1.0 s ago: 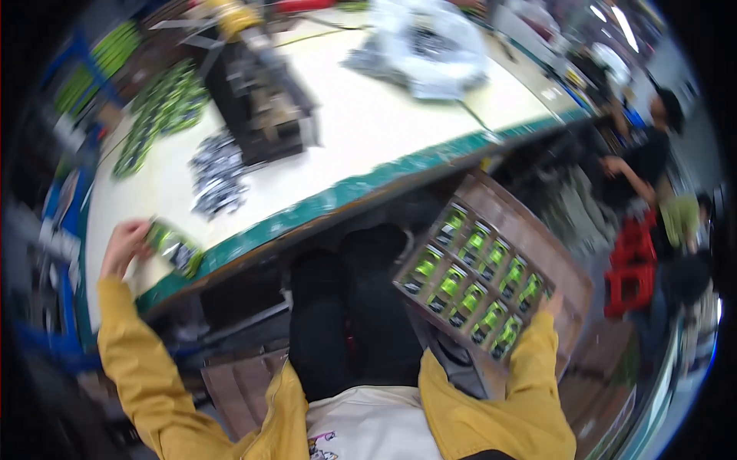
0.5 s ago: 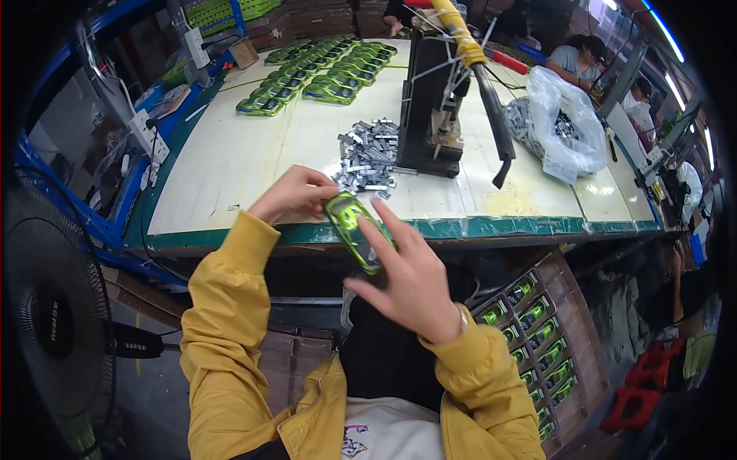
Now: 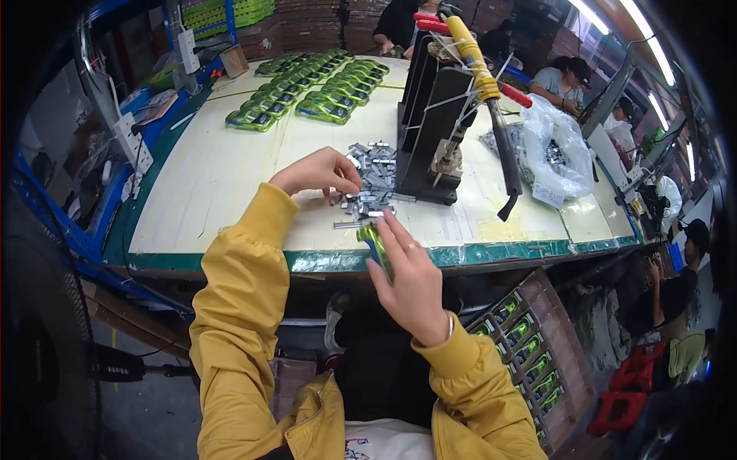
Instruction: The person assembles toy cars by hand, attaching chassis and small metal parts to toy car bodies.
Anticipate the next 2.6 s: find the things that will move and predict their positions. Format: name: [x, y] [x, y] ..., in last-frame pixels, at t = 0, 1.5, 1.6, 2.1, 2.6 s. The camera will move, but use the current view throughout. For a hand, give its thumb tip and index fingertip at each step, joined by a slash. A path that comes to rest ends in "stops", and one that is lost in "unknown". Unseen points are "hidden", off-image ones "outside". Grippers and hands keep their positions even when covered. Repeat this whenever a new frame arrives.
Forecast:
green toy car body: [375, 245] [517, 266] stops
left hand: [355, 193]/[357, 192] [349, 163]/[337, 163] [351, 164]/[336, 162] [348, 163]/[356, 158] [343, 156]/[351, 149]
right hand: [379, 265]/[387, 221] [536, 241]/[518, 222] stops

